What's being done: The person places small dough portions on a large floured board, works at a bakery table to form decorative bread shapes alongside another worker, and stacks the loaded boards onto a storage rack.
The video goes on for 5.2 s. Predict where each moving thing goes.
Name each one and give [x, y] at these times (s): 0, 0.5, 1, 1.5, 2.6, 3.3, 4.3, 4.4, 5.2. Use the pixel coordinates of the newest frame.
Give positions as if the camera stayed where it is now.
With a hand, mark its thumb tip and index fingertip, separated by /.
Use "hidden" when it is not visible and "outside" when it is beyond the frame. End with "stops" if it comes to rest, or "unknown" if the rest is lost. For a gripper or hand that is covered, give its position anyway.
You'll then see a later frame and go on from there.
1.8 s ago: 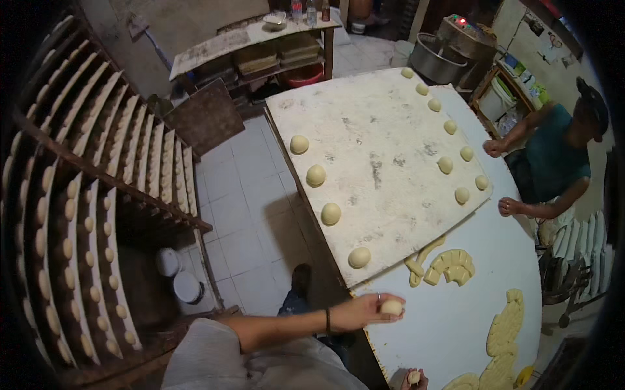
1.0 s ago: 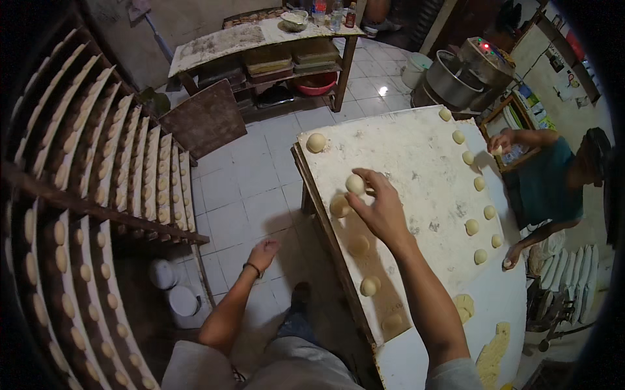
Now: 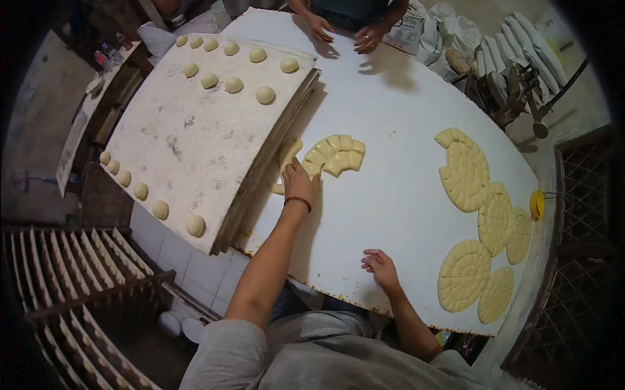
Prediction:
dough ball: hidden [331, 176] [329, 265] hidden hidden hidden [291, 249] [255, 212] [193, 165]
dough ball: [311, 169] [379, 232] [390, 297] hidden hidden hidden [364, 277] [343, 249] [224, 176]
left hand: [316, 180]/[302, 168] [333, 191]/[323, 176] [333, 273]/[335, 254] [358, 260]/[363, 250] [349, 262]/[354, 253] [352, 271]/[356, 265] [291, 262]/[295, 237] [267, 240]/[269, 216] [276, 292]/[278, 283]
right hand: [369, 260]/[365, 254] [365, 241]/[358, 241] [388, 291]/[399, 288] [388, 284]/[394, 272] [388, 283]/[393, 273] [390, 294]/[393, 285] [348, 269]/[359, 256] [330, 256]/[341, 241] [355, 162]/[359, 167]

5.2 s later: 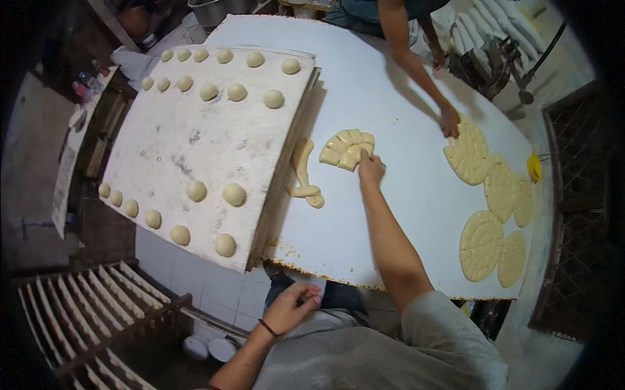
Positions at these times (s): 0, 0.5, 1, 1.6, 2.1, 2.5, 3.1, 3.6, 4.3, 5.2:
dough ball: hidden [391, 238] [393, 246] [342, 263] hidden hidden hidden hidden hidden [148, 162]
dough ball: hidden [400, 237] [407, 252] [418, 281] hidden hidden hidden hidden hidden [289, 195]
dough ball: hidden [386, 229] [377, 207] stops
left hand: [311, 298]/[310, 289] [368, 263]/[366, 261] [383, 232]/[371, 217] [355, 266]/[360, 257] [376, 255]/[381, 249] [383, 254]/[387, 247] [379, 249]/[383, 241] [366, 267]/[369, 260] [369, 255]/[369, 250] [151, 171]/[145, 159]
right hand: [355, 153]/[359, 158] [390, 237]/[389, 226] [401, 258]/[406, 246] [413, 276]/[418, 265] [410, 256]/[419, 246] [403, 259]/[409, 249] [415, 256]/[421, 248] [415, 270]/[417, 263] [416, 267]/[418, 259] [277, 211]/[279, 190]

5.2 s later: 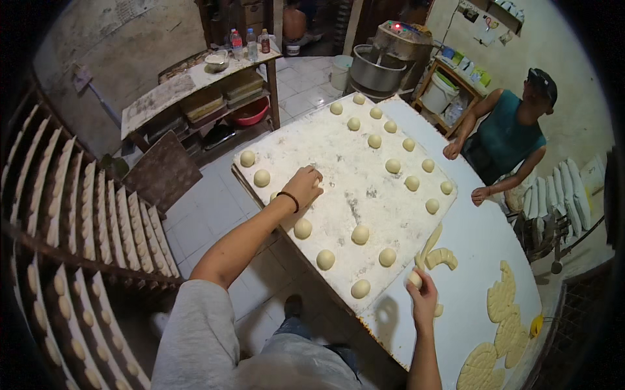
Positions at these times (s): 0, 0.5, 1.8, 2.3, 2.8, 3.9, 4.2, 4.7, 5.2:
dough ball: [317, 181] [304, 182] stops
dough ball: [415, 280] [329, 210] stops
dough ball: [438, 310] hidden [437, 358] [435, 366] [433, 374] hidden hidden hidden hidden
left hand: [317, 191]/[317, 177] [311, 263]/[315, 256] [433, 327]/[437, 315] [412, 350]/[420, 343] [401, 336]/[407, 333] [415, 331]/[417, 325] [412, 329]/[412, 326] [415, 334]/[416, 330] [406, 331]/[405, 327]
right hand: [404, 286]/[410, 273] [412, 246]/[420, 235] [431, 356]/[439, 348] [428, 358]/[433, 351] [427, 371]/[435, 365] [436, 360]/[442, 354] [437, 364]/[442, 357] [427, 362]/[432, 356] [440, 362]/[444, 358]

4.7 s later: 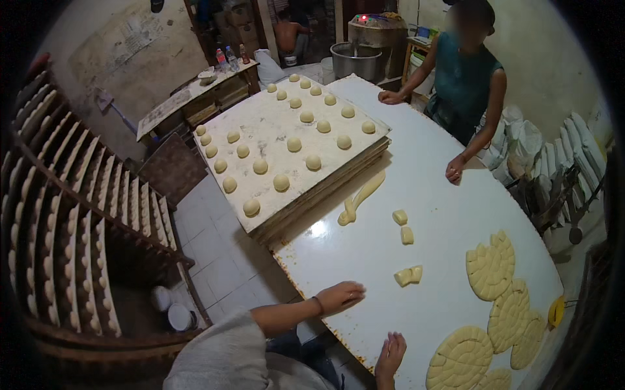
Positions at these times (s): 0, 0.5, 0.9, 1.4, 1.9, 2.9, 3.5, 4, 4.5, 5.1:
dough ball: hidden hidden hidden [289, 188] [221, 131] stops
dough ball: hidden hidden [331, 283] [228, 124] [217, 123] stops
dough piece: [403, 278] [403, 278] [403, 278] [403, 278] [388, 290] [357, 313] hidden hidden hidden hidden
dough piece: [415, 274] [415, 274] [415, 274] [415, 274] [415, 274] [382, 332] hidden hidden [390, 354] hidden
left hand: [354, 293]/[356, 289] [343, 289]/[345, 284] [328, 282]/[335, 279] [226, 125]/[226, 116] [191, 210]/[191, 210] [349, 303]/[353, 296] [360, 301]/[365, 294] [342, 311]/[351, 309] [349, 294]/[357, 291] [333, 302]/[340, 300]
right hand: [386, 342]/[393, 334] [401, 342]/[407, 339] [393, 356]/[391, 356] [282, 198]/[295, 187] [223, 132]/[227, 117] [381, 331]/[393, 326] [397, 341]/[409, 335] [366, 343]/[376, 336] [383, 347]/[394, 342] [370, 348]/[379, 342]

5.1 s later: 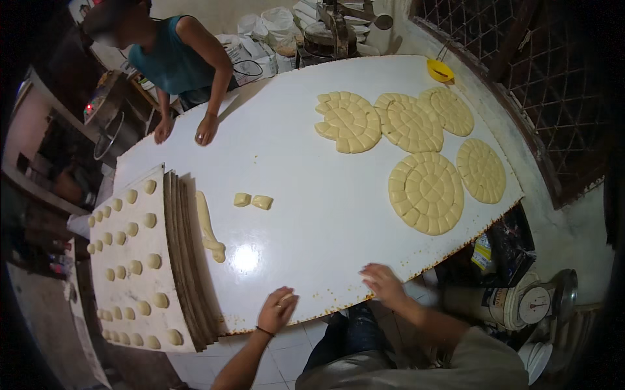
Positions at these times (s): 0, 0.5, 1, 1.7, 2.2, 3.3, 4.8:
large floured board: [129, 265] [129, 265] [129, 265] [129, 265] [136, 277] [125, 336] outside
dough ball: [106, 334] [106, 334] [106, 334] [106, 334] hidden outside hidden
dough ball: [115, 336] [115, 336] [115, 336] [115, 336] [122, 337] outside hidden
dough ball: [144, 307] [144, 307] [144, 307] [144, 307] [157, 302] [108, 308] hidden
dough ball: [161, 300] [161, 300] [161, 300] [161, 300] [165, 298] [92, 279] hidden
dough ball: [117, 313] [117, 313] [117, 313] [117, 313] [126, 311] [146, 362] hidden
dough ball: [129, 313] [129, 313] [129, 313] [129, 313] [140, 310] [125, 343] hidden
dough ball: [108, 315] [108, 315] [108, 315] [108, 315] [118, 314] [174, 381] hidden
dough ball: [102, 314] [102, 314] [102, 314] [102, 314] [109, 312] outside hidden
dough piece: hidden hidden [362, 267] [251, 297] stops
left hand: [293, 299]/[293, 292] [292, 270]/[288, 264] [292, 283]/[288, 281] [154, 378]/[155, 380] [97, 292]/[101, 291] outside outside
right hand: [359, 278]/[357, 268] [356, 253]/[356, 243] [354, 265]/[353, 261] [280, 233]/[277, 229] [182, 258]/[187, 255] [103, 223]/[109, 224] [116, 371]/[118, 356]

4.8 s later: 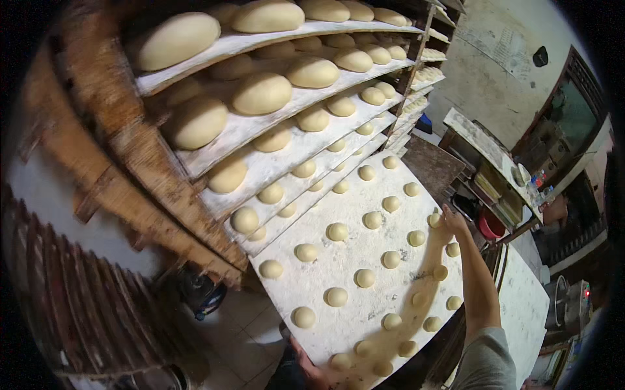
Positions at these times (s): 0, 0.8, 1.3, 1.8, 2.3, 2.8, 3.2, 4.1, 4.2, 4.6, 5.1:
large floured board: [361, 268] [346, 237] [340, 233] [338, 232] [319, 212] [296, 209] hidden hidden hidden hidden hidden
dough piece: outside outside outside outside outside outside outside outside outside [336, 384] outside
long dough strip: [417, 388] [417, 388] [417, 388] [417, 388] [417, 388] [417, 388] [417, 388] [417, 388] [417, 388] outside outside
left hand: [297, 341]/[306, 327] [273, 270]/[279, 266] [271, 304]/[274, 297] [313, 323]/[315, 323] [260, 276]/[256, 278] [223, 266]/[227, 266] [249, 259]/[250, 264] outside outside [332, 380]/[336, 377] outside
right hand: [440, 206]/[442, 219] [386, 163]/[387, 165] [415, 187]/[409, 193] [417, 201]/[414, 204] [377, 163]/[374, 168] [355, 163]/[354, 169] [333, 308]/[329, 309] outside outside [396, 384]/[398, 386] outside

